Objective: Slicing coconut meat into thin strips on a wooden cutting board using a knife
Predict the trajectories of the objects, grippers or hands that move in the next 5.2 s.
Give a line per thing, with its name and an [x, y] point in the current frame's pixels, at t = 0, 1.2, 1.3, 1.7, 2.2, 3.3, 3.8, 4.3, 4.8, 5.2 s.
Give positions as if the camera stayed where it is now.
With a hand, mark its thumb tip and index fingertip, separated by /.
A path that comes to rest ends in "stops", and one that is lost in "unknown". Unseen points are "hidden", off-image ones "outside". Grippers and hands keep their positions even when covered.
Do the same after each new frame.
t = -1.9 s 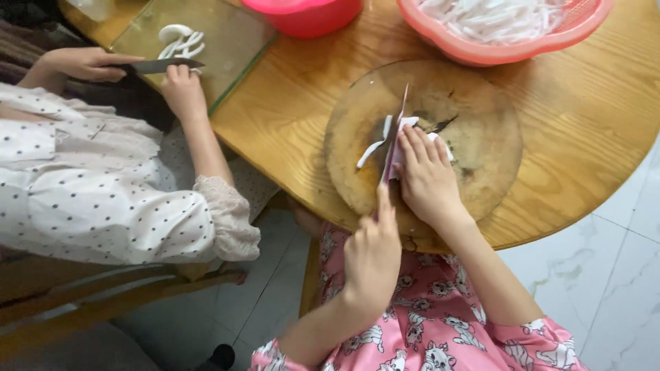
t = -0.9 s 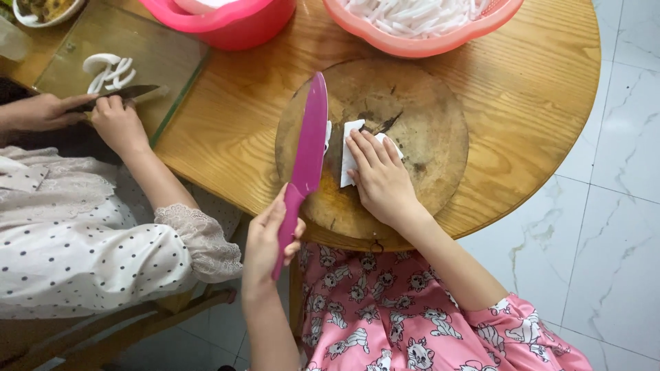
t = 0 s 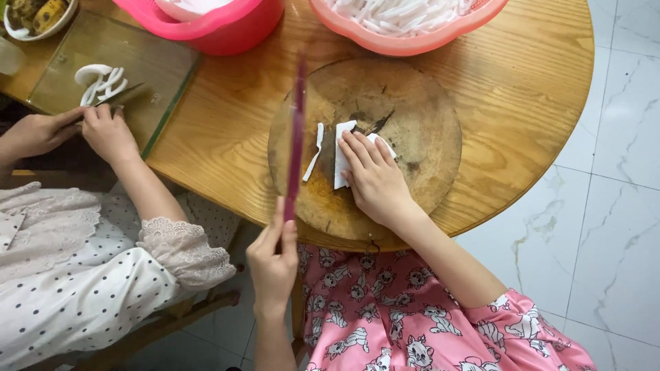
purple kitchen knife: [295, 165] [329, 164] [330, 165] [331, 161] [333, 153] [335, 159] [333, 159] [332, 161] stops
left hand: [293, 225]/[283, 200] [326, 222]/[317, 194] [328, 222]/[319, 193] [338, 218]/[321, 188] [345, 206]/[326, 180] [344, 213]/[328, 186] [342, 214]/[324, 187] [342, 214]/[324, 186] [329, 212]/[313, 189] [330, 212]/[315, 187]
right hand: [343, 171]/[342, 141] [342, 170]/[341, 139] [341, 170]/[340, 138] [341, 170]/[340, 139] [342, 172]/[339, 138] [346, 171]/[331, 139] [340, 172]/[326, 145] [338, 179]/[324, 145] [329, 182]/[311, 147] [344, 179]/[341, 143]

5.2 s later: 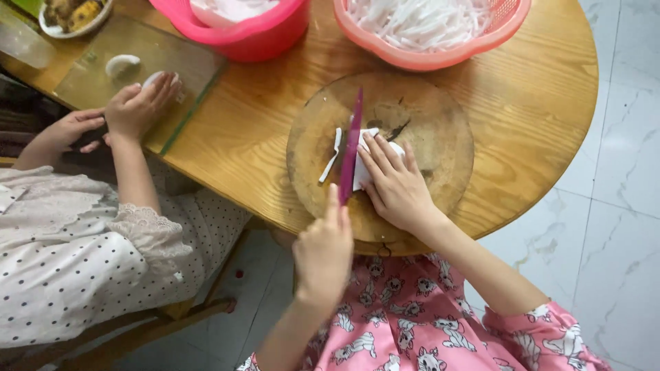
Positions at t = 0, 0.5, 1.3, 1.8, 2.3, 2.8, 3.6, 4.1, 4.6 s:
purple kitchen knife: [349, 167] [325, 170] [350, 170] [358, 169] [357, 167] [329, 164] [350, 161] stops
left hand: [347, 212]/[332, 188] [316, 223]/[308, 196] [350, 231]/[334, 203] [352, 233]/[352, 198] [359, 232]/[349, 200] [321, 201]/[315, 183] [350, 216]/[336, 188] stops

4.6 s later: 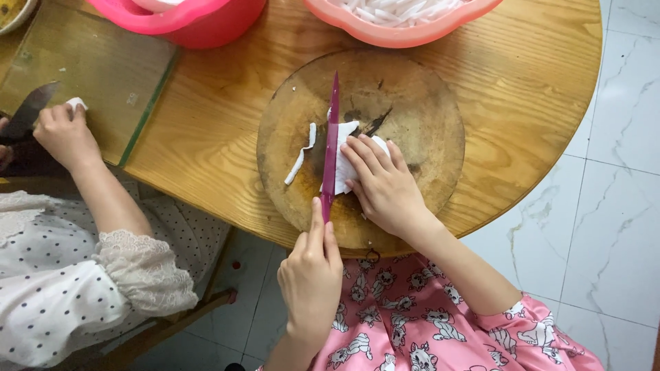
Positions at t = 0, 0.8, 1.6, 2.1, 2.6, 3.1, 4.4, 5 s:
purple kitchen knife: [330, 167] [340, 149] [325, 177] [320, 174] [329, 173] [340, 173] [328, 177] [332, 163]
left hand: [333, 231]/[315, 200] [344, 208]/[341, 169] [315, 233]/[306, 206] [317, 234]/[305, 205] [330, 233]/[315, 202] [340, 242]/[337, 203] [332, 246]/[314, 217] [341, 224]/[323, 196]

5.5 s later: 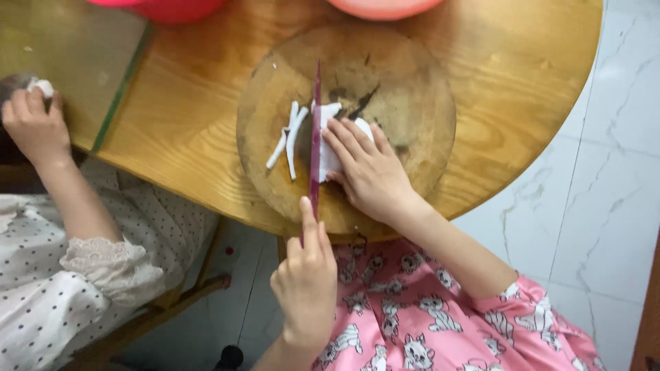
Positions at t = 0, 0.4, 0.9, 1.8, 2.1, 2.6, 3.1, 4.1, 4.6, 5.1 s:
purple kitchen knife: [315, 165] [318, 151] [316, 146] [312, 158] [298, 143] [259, 153] [251, 172] [309, 161] [312, 149] [314, 163]
large piece of coconut meat: [337, 142] [338, 143] [338, 142] [338, 151] [338, 152] [337, 152] [339, 156] [332, 151] stops
left hand: [326, 229]/[305, 201] [330, 216]/[309, 187] [329, 207]/[308, 178] [326, 219]/[306, 189] [299, 194]/[289, 168] [241, 196]/[244, 172] [234, 221]/[255, 195] [318, 231]/[297, 200] [323, 213]/[306, 183] [326, 235]/[308, 199]
right hand: [326, 173]/[326, 130] [327, 173]/[326, 131] [327, 173]/[324, 132] [329, 179]/[325, 140] [330, 179]/[325, 141] [330, 179]/[323, 143] [331, 194]/[326, 143] [325, 182]/[324, 138] stops

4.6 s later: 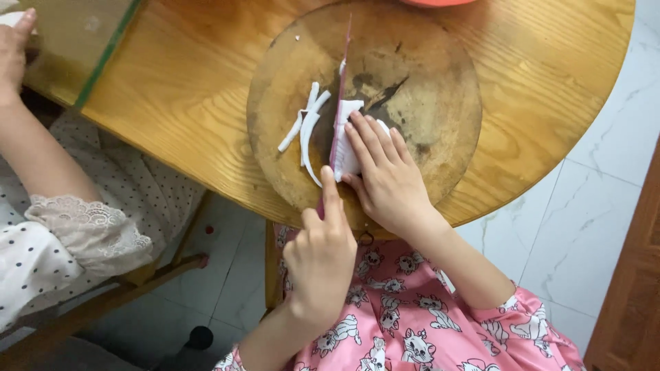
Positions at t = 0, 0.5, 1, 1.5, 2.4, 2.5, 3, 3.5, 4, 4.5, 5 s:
purple kitchen knife: [336, 136] [336, 151] [334, 150] [311, 155] [339, 142] [338, 159] [340, 140] [343, 134] [339, 146] [300, 149] [336, 160]
left hand: [339, 206]/[326, 171] [340, 229]/[326, 189] [341, 223]/[322, 185] [306, 230]/[291, 192] [343, 217]/[331, 180] [343, 234]/[329, 202] [345, 211]/[329, 177] [347, 206]/[333, 170] [343, 214]/[324, 176] [297, 225]/[279, 188] [328, 234]/[316, 195]
right hand: [341, 174]/[349, 125] [343, 174]/[351, 125] [343, 176]/[351, 125] [341, 174]/[358, 123] [345, 168]/[359, 121] [345, 168]/[359, 121] [345, 168]/[360, 121] [348, 166]/[362, 119] [347, 167]/[361, 120] [347, 169]/[369, 121] [347, 167]/[370, 120]

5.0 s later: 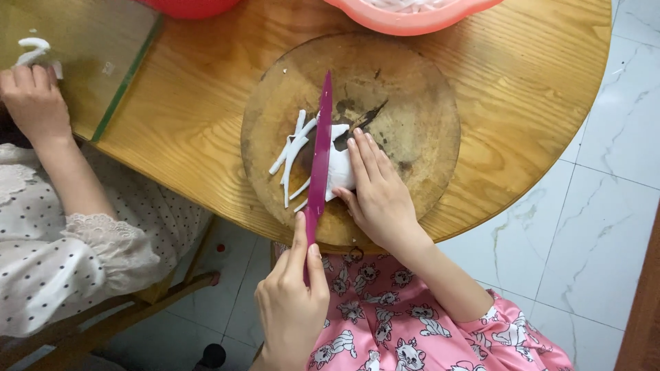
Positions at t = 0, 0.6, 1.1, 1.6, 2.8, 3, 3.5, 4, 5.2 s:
purple kitchen knife: [319, 180] [324, 165] [327, 184] [327, 170] [270, 157] [251, 157] [280, 197] [302, 223] [307, 209]
large piece of coconut meat: [340, 165] [342, 165] [342, 169] [341, 167] [346, 103] [339, 83] stops
small piece of coconut meat: hidden hidden hidden hidden [337, 132] [337, 132] [327, 149] [328, 183] [331, 184]
left hand: [313, 251]/[301, 214] [331, 234]/[312, 200] [334, 252]/[316, 218] [335, 237]/[319, 200] [235, 212]/[242, 177] [227, 216]/[229, 181] [261, 272]/[249, 236] [275, 290]/[271, 259] [279, 279]/[275, 245]
right hand: [331, 186]/[350, 141] [330, 186]/[351, 141] [331, 189]/[351, 142] [332, 187]/[349, 140] [347, 99]/[342, 78] [345, 72]/[343, 50] [337, 161]/[329, 152] [342, 193]/[334, 186] [346, 192]/[338, 186]

